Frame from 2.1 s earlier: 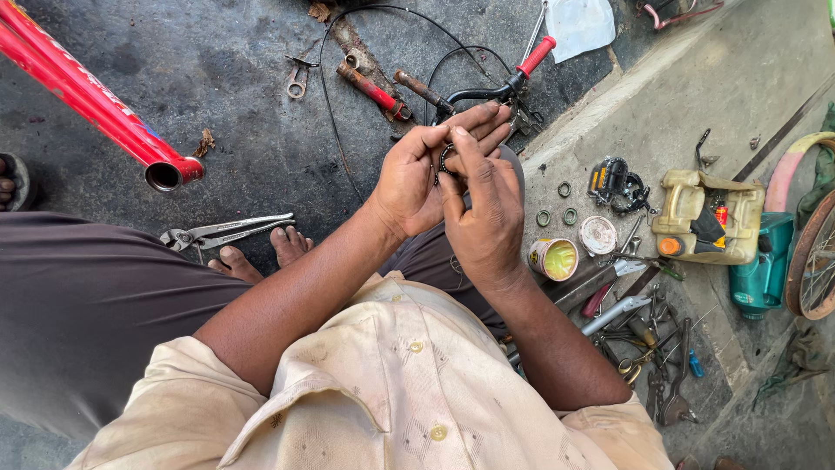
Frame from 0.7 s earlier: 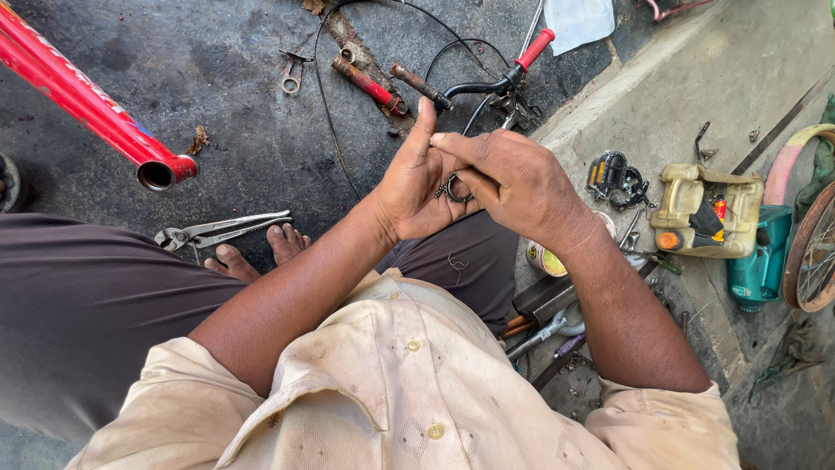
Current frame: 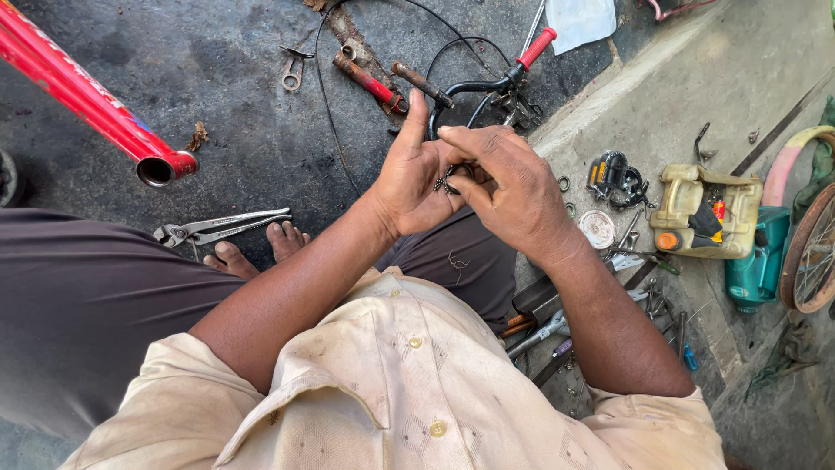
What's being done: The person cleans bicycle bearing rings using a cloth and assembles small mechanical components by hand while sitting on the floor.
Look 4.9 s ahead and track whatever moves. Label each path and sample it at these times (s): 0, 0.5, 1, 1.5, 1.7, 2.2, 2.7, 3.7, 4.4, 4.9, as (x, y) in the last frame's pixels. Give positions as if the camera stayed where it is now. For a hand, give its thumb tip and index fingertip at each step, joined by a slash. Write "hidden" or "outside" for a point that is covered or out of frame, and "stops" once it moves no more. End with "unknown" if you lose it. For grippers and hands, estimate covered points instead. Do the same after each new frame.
metal bearing ring: (458, 179) (455, 183) (456, 178) (451, 172) (449, 172) (455, 175) (480, 165) (532, 160) (514, 179) (517, 192)
left hand: (404, 93)/(508, 143) (409, 93)/(503, 142) (403, 100)/(500, 136) (395, 91)/(502, 120) (396, 92)/(500, 120) (398, 94)/(501, 126) (402, 88)/(507, 131) (459, 184)/(503, 125) (497, 179)/(503, 178) (505, 187)/(510, 192)
right hand: (454, 179)/(446, 128) (458, 178)/(438, 139) (452, 179)/(445, 137) (461, 190)/(459, 171) (458, 191)/(453, 175) (451, 190)/(452, 163) (477, 189)/(502, 119) (527, 182)/(582, 124) (511, 200)/(549, 160) (507, 408)/(538, 392)

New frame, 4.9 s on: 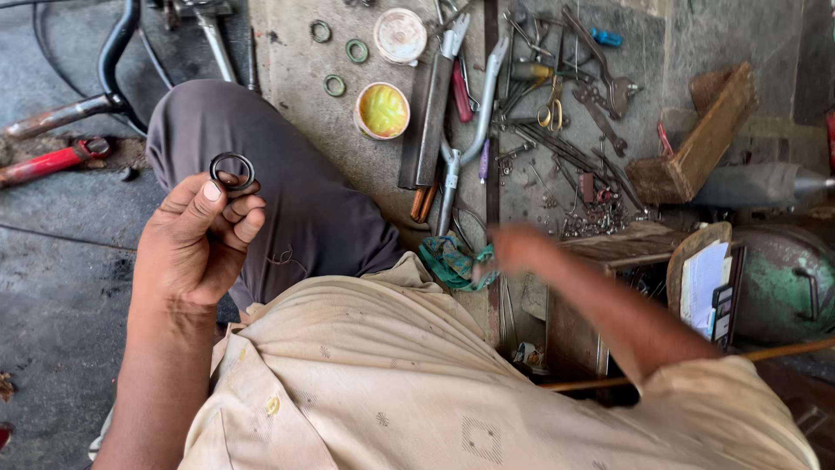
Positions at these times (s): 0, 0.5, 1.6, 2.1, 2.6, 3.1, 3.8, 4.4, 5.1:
metal bearing ring: (231, 171) (285, 205) hidden (209, 221) (212, 234) (215, 249) (214, 227) (172, 213) (191, 215)
green and beige cloth: (457, 262) (427, 252) (245, 223) (299, 173) (264, 224) (263, 181) (290, 152) (255, 160) (268, 128)
left hand: (211, 186)/(226, 180) (263, 213)/(274, 212) (260, 246)/(261, 228) (182, 237)/(205, 235) (205, 257)/(224, 262) (183, 252)/(209, 259) (188, 244)/(207, 241) (168, 240)/(178, 234) (174, 231)/(196, 230)
right hand: (479, 279)/(494, 235) (440, 247)/(441, 223) (240, 213)/(222, 192) (273, 132)/(256, 108) (248, 247)/(229, 220) (258, 160)/(239, 162) (262, 108)/(255, 109) (242, 137)/(227, 141) (237, 95)/(228, 94)

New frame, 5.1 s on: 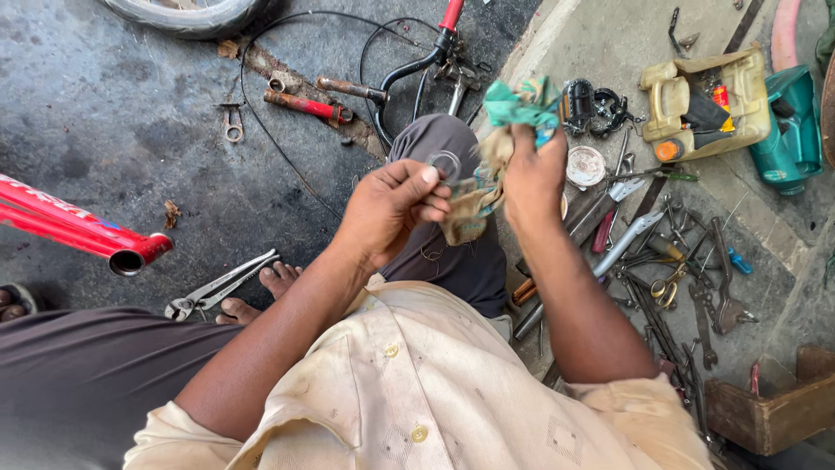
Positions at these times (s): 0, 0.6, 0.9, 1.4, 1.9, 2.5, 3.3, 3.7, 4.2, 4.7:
green and beige cloth: (504, 146) (459, 175) (479, 152) (484, 146) (430, 168) (445, 181) (449, 178) (432, 186) (456, 182) (464, 170)
left hand: (428, 171)/(437, 178) (435, 184)/(441, 186) (415, 169)/(425, 176) (429, 179)/(434, 189) (421, 179)/(428, 182) (425, 179)/(429, 191) (435, 186)/(438, 196) (412, 172)/(420, 182) (439, 187)/(439, 186) (432, 179)/(437, 181)
right hand: (515, 116)/(508, 113) (467, 165)/(460, 141) (494, 145)/(483, 131) (497, 126)/(498, 114) (448, 176)/(443, 169) (457, 181)/(446, 161) (460, 173)/(450, 158) (447, 200)/(445, 162) (469, 162)/(459, 170) (467, 170)/(468, 150)

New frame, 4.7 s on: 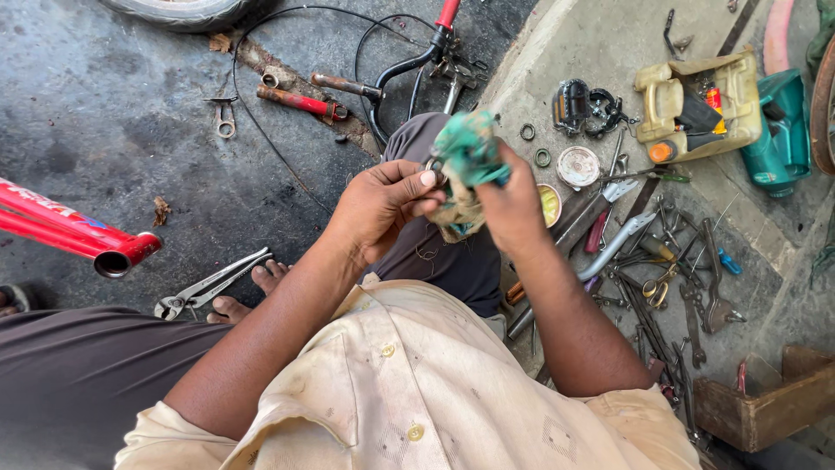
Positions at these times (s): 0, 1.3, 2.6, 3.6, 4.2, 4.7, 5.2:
metal bearing ring: (436, 171) (429, 183) (416, 175) (434, 163) (448, 183) (452, 188) (449, 171)
green and beige cloth: (467, 167) (486, 178) (542, 405) (567, 387) (567, 387) hidden hidden
left hand: (428, 175)/(433, 177) (414, 167)/(436, 177) (412, 169)/(408, 175) (413, 160)/(424, 166) (423, 170)/(440, 179) (424, 170)/(443, 184) (420, 168)/(435, 173)
right hand: (463, 167)/(464, 146) (477, 183)/(484, 158) (527, 395)/(527, 352) (565, 228)/(552, 215) (544, 211)/(480, 179) (544, 252)/(481, 191) (594, 232)/(507, 164)

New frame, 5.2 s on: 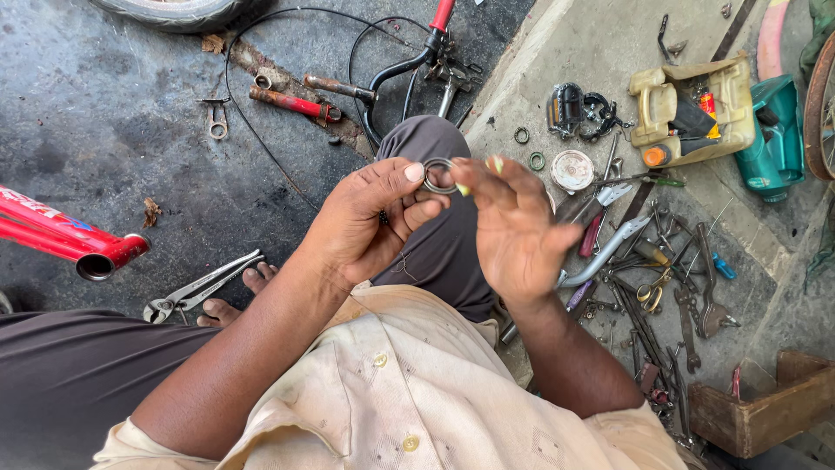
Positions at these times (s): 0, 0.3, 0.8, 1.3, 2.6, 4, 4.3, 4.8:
left hand: (410, 171)/(425, 176) (414, 175)/(424, 178) (415, 173)/(413, 173) (428, 187)/(432, 188) (410, 169)/(421, 174) (426, 180)/(439, 185) (414, 169)/(435, 179) (408, 171)/(428, 178)
right hand: (582, 237)/(496, 168) (547, 261)/(513, 145) (557, 236)/(507, 139) (451, 192)/(511, 108) (556, 268)/(519, 158) (452, 196)/(518, 104) (479, 217)/(519, 114) (530, 267)/(503, 174)

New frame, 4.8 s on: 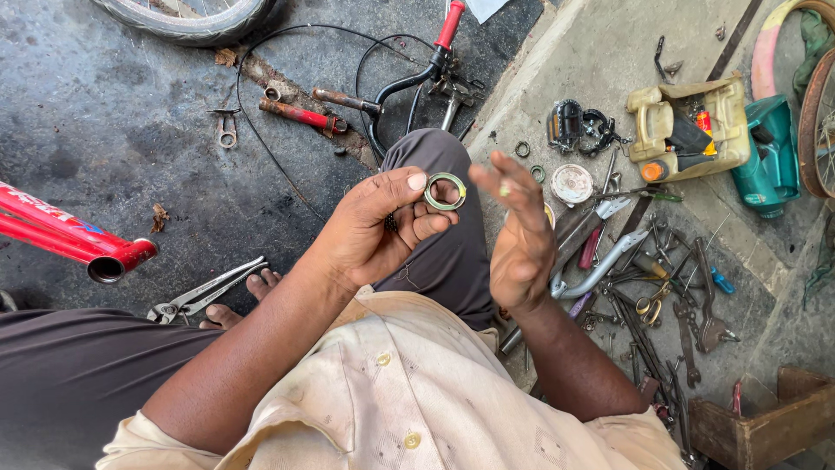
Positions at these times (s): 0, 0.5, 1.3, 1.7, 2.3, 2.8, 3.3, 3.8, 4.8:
metal bearing ring: (445, 191) (448, 201) (448, 198) (446, 184) (446, 179) (429, 167) (434, 174) (411, 140) (354, 113)
left hand: (412, 177)/(432, 185) (419, 183)/(439, 196) (420, 184)/(438, 193) (417, 184)/(431, 185) (425, 188)/(427, 184) (412, 178)/(409, 174) (418, 181)/(417, 179) (401, 164)/(395, 155) (338, 138)/(340, 133)
right hand: (529, 270)/(503, 181) (547, 256)/(483, 185) (572, 188)/(460, 191) (559, 226)/(470, 176) (552, 234)/(456, 182) (516, 254)/(539, 226) (505, 263)/(517, 248) (453, 149)/(406, 152) (414, 118)/(369, 120)

